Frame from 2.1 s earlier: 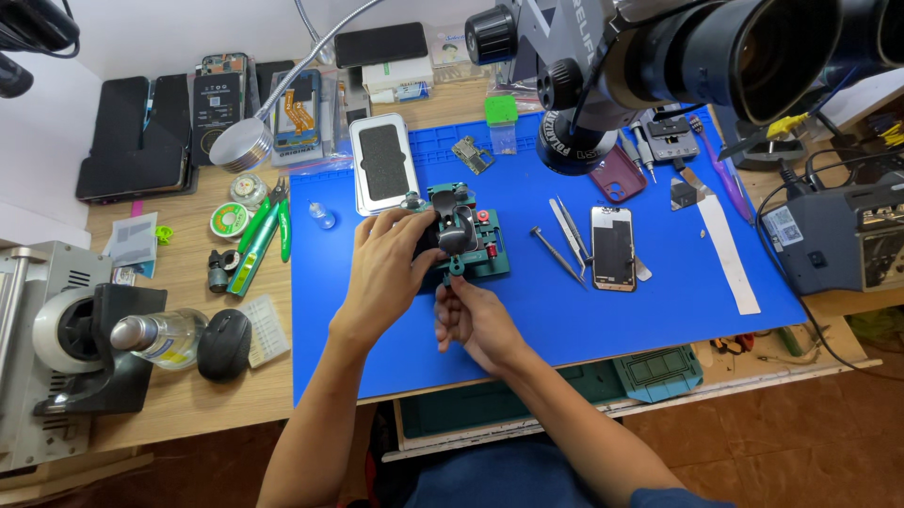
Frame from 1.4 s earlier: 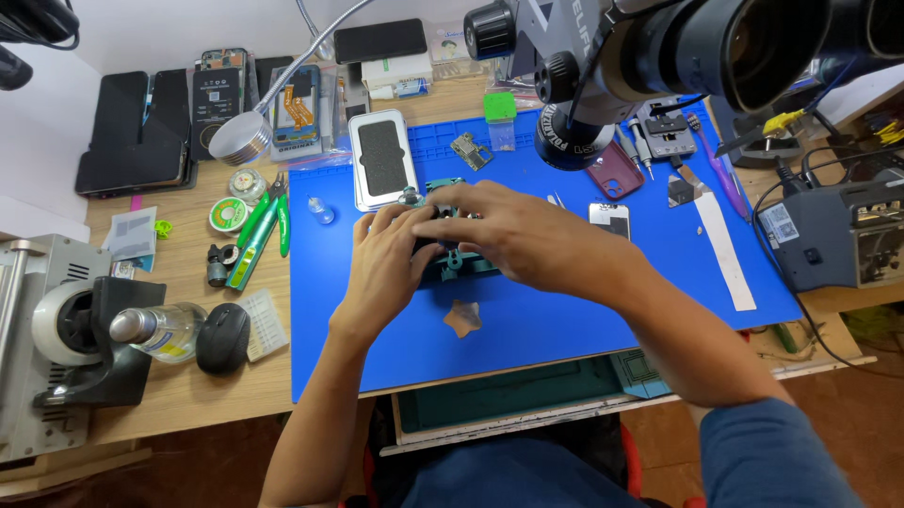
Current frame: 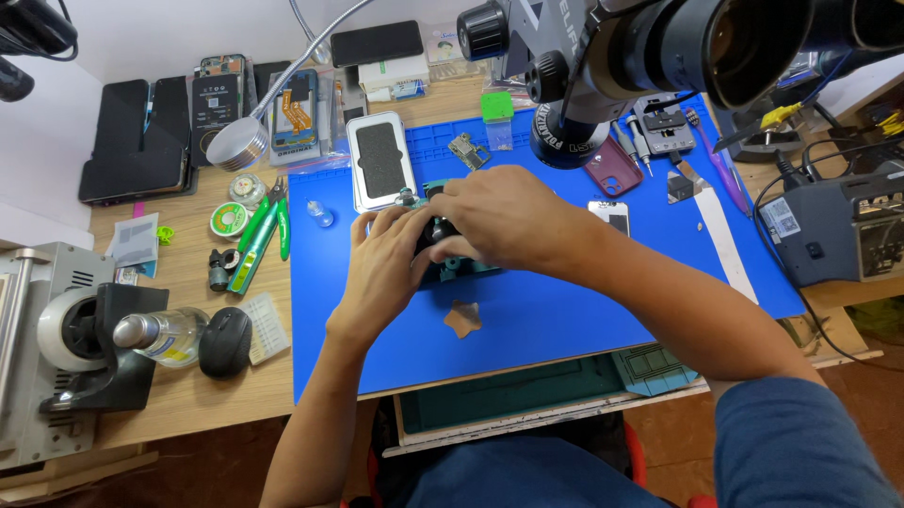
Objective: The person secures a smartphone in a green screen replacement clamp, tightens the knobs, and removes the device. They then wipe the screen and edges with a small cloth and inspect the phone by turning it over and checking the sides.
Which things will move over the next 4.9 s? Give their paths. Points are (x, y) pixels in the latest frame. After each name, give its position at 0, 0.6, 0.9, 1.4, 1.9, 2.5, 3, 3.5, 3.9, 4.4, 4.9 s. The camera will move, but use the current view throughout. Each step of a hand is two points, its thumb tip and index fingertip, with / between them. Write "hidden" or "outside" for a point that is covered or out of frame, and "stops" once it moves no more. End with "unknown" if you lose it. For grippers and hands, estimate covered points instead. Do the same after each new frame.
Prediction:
left hand: (434, 252)/(432, 213) (439, 247)/(429, 214) (475, 308)/(465, 277) (506, 297)/(470, 251) (495, 299)/(472, 253) (485, 304)/(471, 255) (481, 310)/(473, 257) (475, 311)/(473, 256) stops
right hand: (433, 254)/(440, 214) (477, 212)/(463, 194) (510, 228)/(504, 222) (511, 211)/(502, 204) (476, 213)/(465, 198) (465, 243)/(439, 242) (441, 249)/(452, 223) (455, 253)/(440, 236) (444, 247)/(447, 222) (451, 254)/(433, 221) (442, 246)/(453, 218)

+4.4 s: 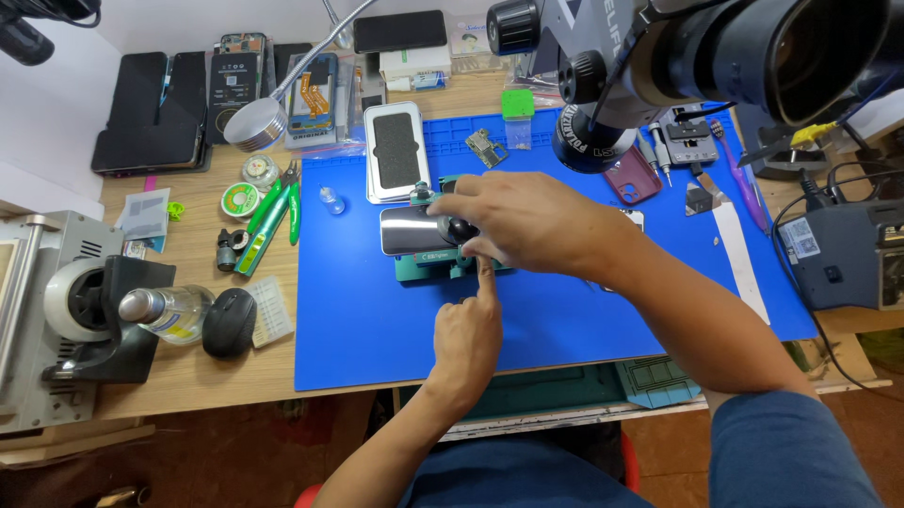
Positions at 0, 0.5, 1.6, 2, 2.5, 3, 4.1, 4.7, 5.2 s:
green screen clamp with suction arm: (452, 240) (451, 239) (450, 241) (456, 238) (458, 241) (459, 241) (461, 242) (470, 242) (475, 241)
right hand: (464, 251)/(448, 216) (455, 242)/(468, 215) (448, 250)/(466, 216) (480, 175)/(476, 175) (493, 231)/(490, 225) (492, 233)/(490, 226) (494, 217)/(494, 213) (698, 229)/(689, 226) (620, 238)/(610, 232)

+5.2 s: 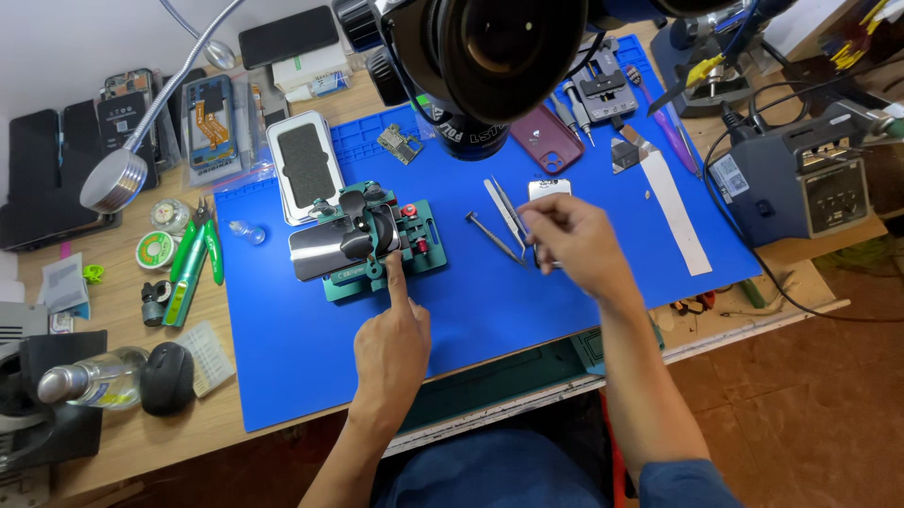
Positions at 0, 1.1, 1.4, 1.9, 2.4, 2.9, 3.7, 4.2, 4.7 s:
green screen clamp with suction arm: (379, 250) (374, 248) (375, 248) (376, 248) (358, 254) (355, 253) (345, 255) (349, 251) (353, 251)
left hand: (407, 309)/(393, 253) (407, 310)/(395, 258) (409, 311)/(395, 257) (410, 309)/(398, 257) (409, 307)/(396, 256) (411, 307)/(401, 258) (410, 312)/(397, 259) (388, 312)/(384, 309) (374, 277)/(353, 269)
right hand: (530, 216)/(523, 210) (396, 224)/(397, 174) (390, 210)/(394, 160) (394, 205)/(386, 175) (335, 248)/(366, 220) (345, 261)/(347, 229) (336, 281)/(319, 230) (337, 219)/(341, 193) (352, 232)/(352, 210)

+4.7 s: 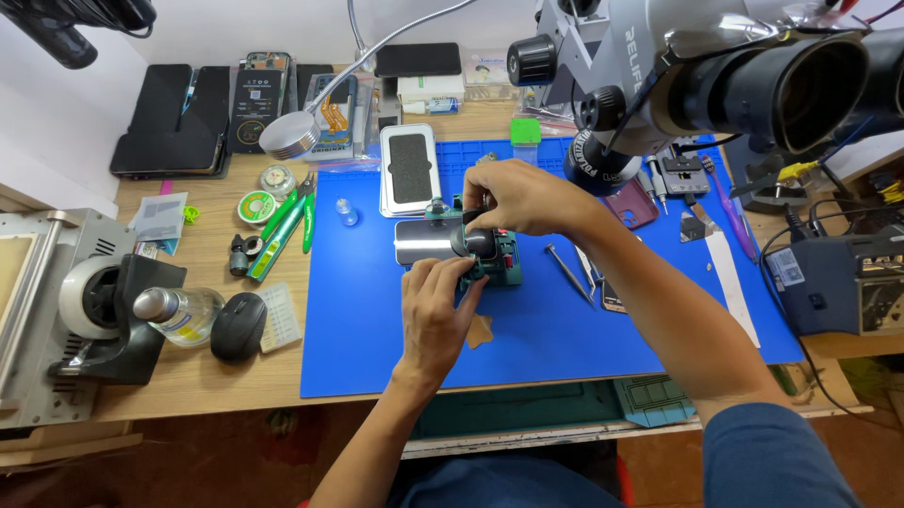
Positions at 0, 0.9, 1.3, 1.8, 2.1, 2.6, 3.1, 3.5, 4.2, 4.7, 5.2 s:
left hand: (483, 276)/(472, 263) (456, 249)/(458, 228) (461, 251)/(461, 227) (458, 178)/(459, 170) (390, 199)/(379, 174) (423, 272)/(406, 211) stops
right hand: (472, 233)/(475, 214) (501, 245)/(494, 238) (495, 251)/(489, 240) (480, 186)/(483, 171) (479, 153)/(476, 153) (487, 178)/(481, 170) (508, 247)/(499, 237) (520, 253)/(513, 276) (479, 276)/(448, 293) (468, 280)/(462, 293) (474, 279)/(457, 294)

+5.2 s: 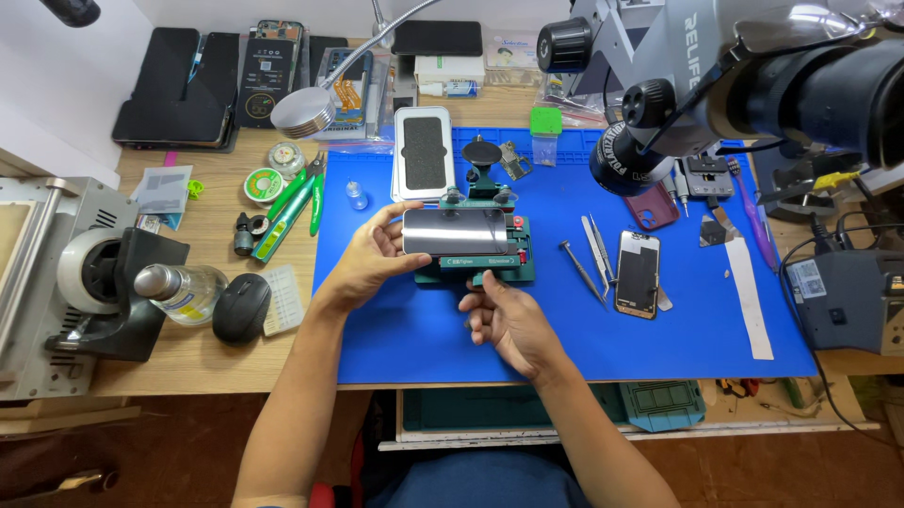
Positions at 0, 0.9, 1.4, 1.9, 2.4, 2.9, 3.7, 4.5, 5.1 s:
black-screen smartphone: (455, 233) (419, 284) (382, 288) (388, 297) (384, 297) (372, 297) (370, 292) (392, 284) (462, 308)
left hand: (429, 262)/(422, 202) (379, 307)/(383, 244) (406, 305)/(381, 242) (415, 314)/(391, 245) (404, 303)/(393, 249) (384, 296)/(366, 237) (375, 290)/(361, 239) (391, 317)/(343, 223) (411, 293)/(467, 300)
right hand: (486, 273)/(466, 287) (471, 352)/(488, 249) (432, 326)/(436, 282) (440, 337)/(428, 302) (441, 330)/(424, 300) (442, 322)/(423, 309) (432, 316)/(419, 305) (461, 304)/(440, 290) (510, 258)/(494, 243)

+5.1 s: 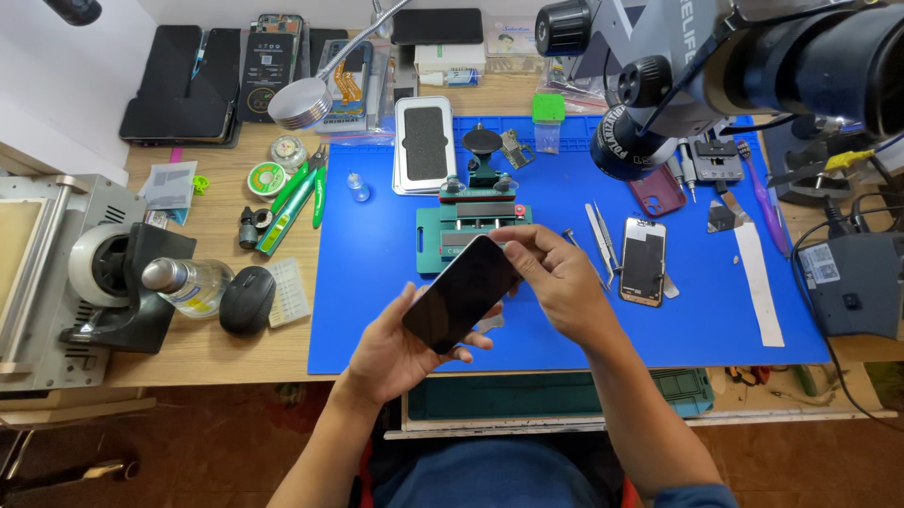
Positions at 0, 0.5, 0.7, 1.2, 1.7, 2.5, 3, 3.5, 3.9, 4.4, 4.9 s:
black-screen smartphone: (459, 294) (443, 290) (447, 293) (453, 297) (426, 302) (429, 299) (429, 303) (428, 303) (421, 299) (414, 300) (421, 304)
left hand: (412, 282)/(468, 288) (413, 298)/(440, 281) (419, 301)/(444, 281) (463, 349)/(451, 268) (430, 340)/(429, 265) (408, 322)/(418, 288) (406, 326)/(417, 294) (404, 325)/(417, 295) (402, 316)/(412, 285) (402, 316)/(404, 298) (397, 306)/(403, 286)
right hand: (511, 245)/(495, 231) (491, 261)/(483, 243) (480, 269)/(484, 253) (450, 315)/(475, 257) (417, 335)/(433, 266) (418, 323)/(443, 269) (417, 325)/(442, 277) (416, 324)/(439, 272) (413, 318)/(431, 262) (410, 312)/(410, 265) (445, 295)/(426, 274)

